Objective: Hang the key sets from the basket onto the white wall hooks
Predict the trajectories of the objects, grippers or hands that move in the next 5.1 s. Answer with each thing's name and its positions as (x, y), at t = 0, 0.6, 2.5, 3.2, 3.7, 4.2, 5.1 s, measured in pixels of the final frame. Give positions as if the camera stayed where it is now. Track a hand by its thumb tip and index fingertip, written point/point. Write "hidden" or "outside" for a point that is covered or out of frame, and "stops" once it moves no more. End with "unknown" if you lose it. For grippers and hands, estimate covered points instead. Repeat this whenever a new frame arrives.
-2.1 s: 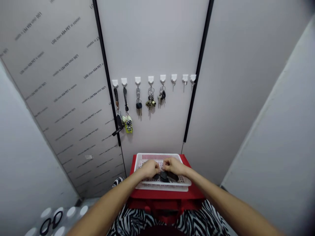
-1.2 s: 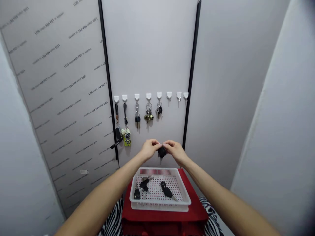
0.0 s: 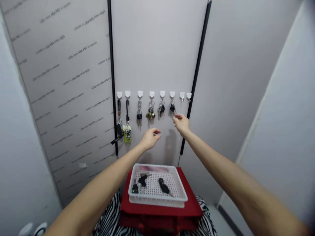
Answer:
bunch of several black keys: (143, 179) (144, 185) (183, 104) (181, 107) stops
large black car key set: (164, 186) (162, 183) (168, 177) (167, 177) (164, 179) (172, 190) (173, 153)
left hand: (160, 137)/(160, 134) (142, 184)/(146, 183) (181, 109)/(182, 105) (165, 197)/(167, 191) (159, 182)/(164, 178) (167, 194)/(167, 189) (172, 150)/(171, 156)

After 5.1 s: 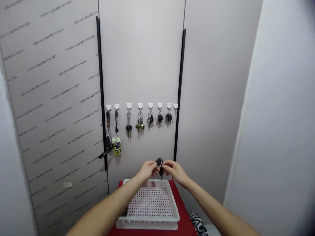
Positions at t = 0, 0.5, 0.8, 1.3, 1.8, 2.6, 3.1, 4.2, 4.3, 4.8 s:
black key fob with brown strap: (108, 138) (108, 138) (108, 138) (108, 138) (108, 138) (108, 123) (108, 128) (131, 201) (139, 196) (139, 196)
keychain with neon green tag: (117, 144) (117, 144) (117, 144) (117, 144) (117, 144) (116, 145) (118, 130) (144, 202) (154, 207) (154, 207)
black keys with silver clip: (128, 127) (128, 127) (128, 127) (128, 127) (128, 127) (128, 127) (128, 127) (128, 127) (127, 126) (134, 135)
keys with yellow-black charm: (140, 125) (140, 125) (140, 125) (140, 125) (140, 125) (140, 125) (147, 146) (162, 192) stops
large black car key set: (160, 166) (175, 134) (178, 116) (175, 116) (175, 119) stops
left hand: (159, 163)/(159, 169) (165, 136)/(169, 134) (179, 122)/(179, 118) (166, 127)/(167, 122) (145, 136)/(142, 125) (117, 129)/(105, 122) (110, 113)/(111, 112) (140, 178)/(143, 165) (136, 181)/(138, 168) (129, 166)/(131, 161)
right hand: (162, 166)/(162, 168) (181, 130)/(181, 130) (181, 113)/(181, 113) (178, 112)/(177, 112) (163, 136)/(165, 124) (141, 132)/(143, 126) unknown

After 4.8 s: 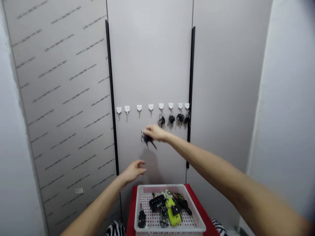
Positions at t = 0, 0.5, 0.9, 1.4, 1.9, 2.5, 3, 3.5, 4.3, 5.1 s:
black keys with silver clip: (148, 138) (167, 202) hidden hidden hidden hidden hidden hidden hidden hidden
black and silver key bunch: (162, 121) (164, 114) (165, 108) hidden hidden (167, 198) hidden hidden hidden hidden
bunch of several black keys: (181, 118) (181, 118) (181, 118) (181, 118) (181, 117) (180, 117) (183, 117) (178, 101) hidden hidden
right hand: (143, 133)/(146, 136) (173, 116)/(174, 116) (171, 114)/(170, 114) (172, 186)/(173, 185) (185, 118)/(190, 115) (186, 115)/(186, 113) (183, 119)/(183, 119) (184, 101)/(185, 105) (173, 169)/(174, 180) (171, 146)/(171, 165)

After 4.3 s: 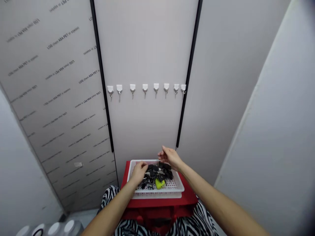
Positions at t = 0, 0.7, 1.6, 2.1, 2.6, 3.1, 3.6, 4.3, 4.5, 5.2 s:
keychain with neon green tag: (160, 183) (160, 183) (160, 183) (160, 183) (160, 183) (160, 183) (160, 183) (158, 176) (160, 172) (154, 155)
left hand: (147, 165)/(148, 166) (144, 125)/(147, 143) unknown
right hand: (162, 146)/(162, 155) (161, 124)/(160, 141) (159, 172)/(158, 168) (160, 171)/(157, 167) (159, 170)/(157, 166) (146, 169)/(142, 164) (159, 160)/(156, 158) (158, 183)/(159, 173) (162, 172)/(161, 164) (161, 151)/(160, 150)

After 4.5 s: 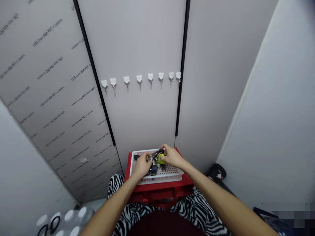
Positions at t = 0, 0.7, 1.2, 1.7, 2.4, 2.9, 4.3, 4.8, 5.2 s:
black key fob with brown strap: hidden hidden hidden hidden hidden hidden (154, 160) (146, 148) (136, 136)
keychain with neon green tag: (160, 159) (152, 143) (148, 146) (147, 160) (114, 127) (113, 128) (112, 125) stops
left hand: (148, 163)/(150, 157) (145, 144)/(144, 136) (136, 138)/(138, 139) (149, 136)/(149, 143) (110, 106)/(108, 108) (109, 108)/(108, 107) (150, 165)/(151, 163) (146, 150)/(148, 148) (137, 126)/(135, 125)
right hand: (162, 158)/(160, 151) (158, 138)/(157, 138) (158, 147)/(158, 147) (142, 130)/(139, 131) (105, 92)/(106, 92) (101, 93)/(104, 95) (157, 161)/(152, 161) (147, 139)/(146, 138) (130, 114)/(133, 111)

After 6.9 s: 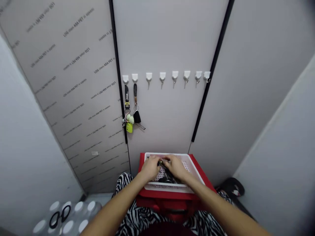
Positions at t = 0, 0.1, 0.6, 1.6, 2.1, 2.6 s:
keys with yellow-black charm: hidden hidden (168, 164) hidden (164, 166) (182, 175)
left hand: (160, 165)/(163, 161) (160, 168)/(163, 163) (159, 159)/(160, 158) (167, 160)/(168, 158) unknown
right hand: (165, 161)/(162, 158) (166, 165)/(163, 160) (171, 163)/(166, 161) (165, 163)/(164, 160) (165, 169)/(161, 163) (174, 156)/(172, 154)

